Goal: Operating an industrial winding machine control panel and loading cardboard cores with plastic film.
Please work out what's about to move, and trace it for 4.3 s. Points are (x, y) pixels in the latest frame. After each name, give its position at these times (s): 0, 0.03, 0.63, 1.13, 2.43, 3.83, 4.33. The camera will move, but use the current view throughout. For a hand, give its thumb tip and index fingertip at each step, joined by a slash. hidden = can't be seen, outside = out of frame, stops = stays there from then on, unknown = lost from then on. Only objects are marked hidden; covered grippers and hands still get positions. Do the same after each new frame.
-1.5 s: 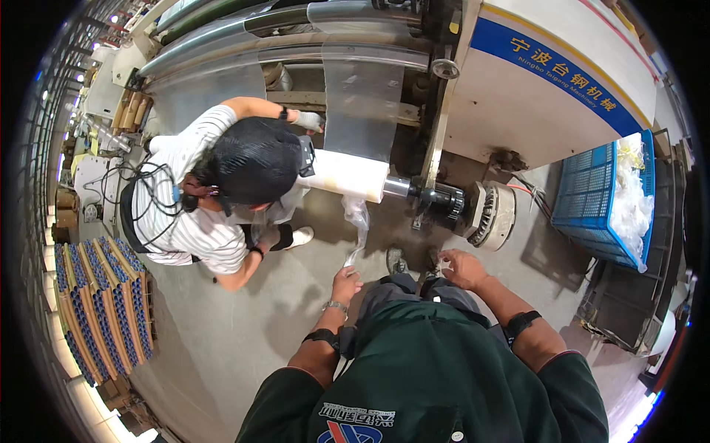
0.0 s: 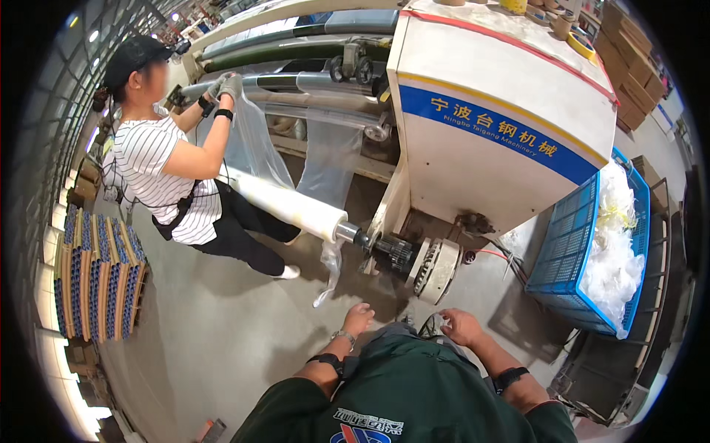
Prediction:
left hand: (372, 311)/(368, 305) (374, 310)/(371, 304) (378, 305)/(374, 300) (379, 303)/(375, 299) (393, 305)/(387, 300) (431, 311)/(424, 307) (374, 306)/(368, 301)
right hand: (444, 327)/(443, 312) (446, 328)/(445, 312) (456, 320)/(456, 305) (455, 323)/(456, 308) (480, 317)/(479, 302) (515, 315)/(513, 301) (466, 311)/(459, 298)

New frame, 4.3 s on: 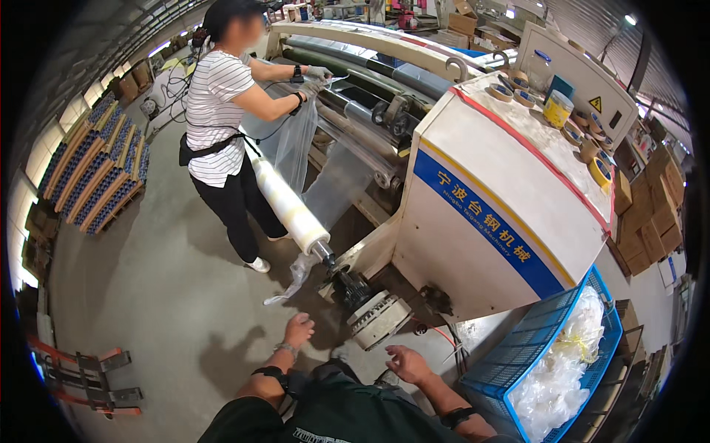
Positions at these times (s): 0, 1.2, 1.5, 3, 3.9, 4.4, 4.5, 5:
torn strip of clear plastic film: (296, 144) (296, 144) (308, 123) (289, 136) (301, 146) stops
left hand: (314, 323)/(311, 316) (321, 105)/(318, 98) (323, 85)/(320, 82) (297, 105)/(296, 105) (319, 121)/(320, 119) (334, 123)/(329, 127) (333, 124)/(331, 125) (327, 121)/(326, 118)
right hand: (389, 365)/(389, 350) (323, 257)/(331, 248) (316, 229)/(324, 222) (313, 215)/(321, 211) (308, 220)/(316, 215) (308, 220)/(317, 216) (308, 221)/(317, 218) (306, 228)/(316, 222)

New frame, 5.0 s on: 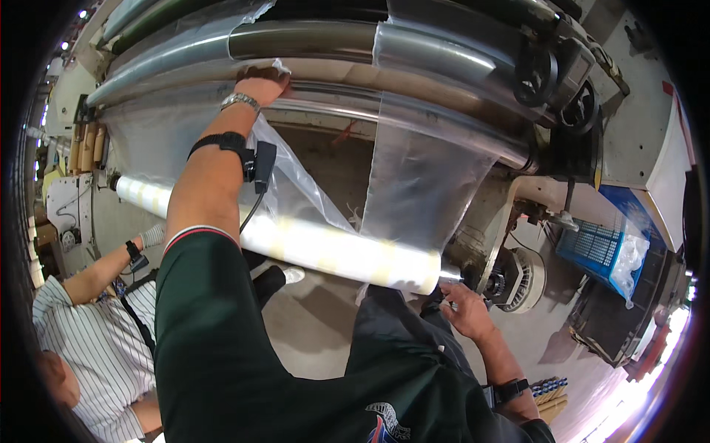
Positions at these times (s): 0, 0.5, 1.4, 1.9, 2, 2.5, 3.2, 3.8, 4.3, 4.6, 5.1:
torn strip of clear plastic film: (284, 161) (286, 159) (289, 149) (282, 151) (279, 155) (308, 178) (292, 162) (296, 174) stops
left hand: (287, 81)/(274, 74) (276, 172)/(274, 174) (267, 124)/(257, 116) (257, 130)/(246, 109) (250, 139)/(243, 122) (301, 107)/(297, 89) (260, 116)/(250, 95) (385, 285)/(379, 271) (474, 322)/(476, 306) (560, 294)/(563, 281) (642, 251)/(645, 234)
right hand: (444, 306)/(445, 286) (458, 317)/(459, 297) (432, 306)/(431, 285) (434, 306)/(434, 286) (432, 305)/(431, 284) (438, 304)/(439, 283) (448, 315)/(449, 295) (488, 346)/(490, 329) (526, 363)/(530, 345) (556, 348)/(560, 333) (611, 329)/(615, 318)

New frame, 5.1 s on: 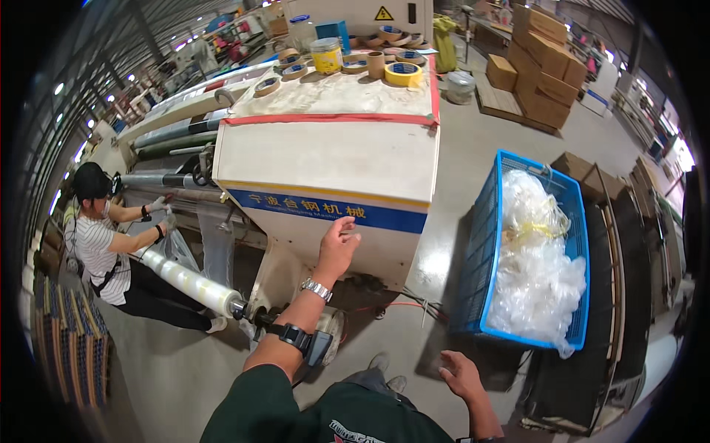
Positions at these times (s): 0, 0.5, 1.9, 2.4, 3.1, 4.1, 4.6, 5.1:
left hand: (357, 237)/(352, 220) (357, 234)/(355, 232) (423, 144)/(418, 146) (446, 117)/(440, 121) (394, 57)/(386, 57) (368, 31)/(368, 21) (368, 27)/(375, 20) (375, 30)/(382, 22)
right hand: (440, 371)/(445, 355) (486, 293)/(488, 279) (461, 103)/(456, 101) (450, 75)/(444, 74) (431, 80)/(427, 82) (350, 75)/(347, 79) (320, 85)/(317, 90) (316, 94)/(314, 100)

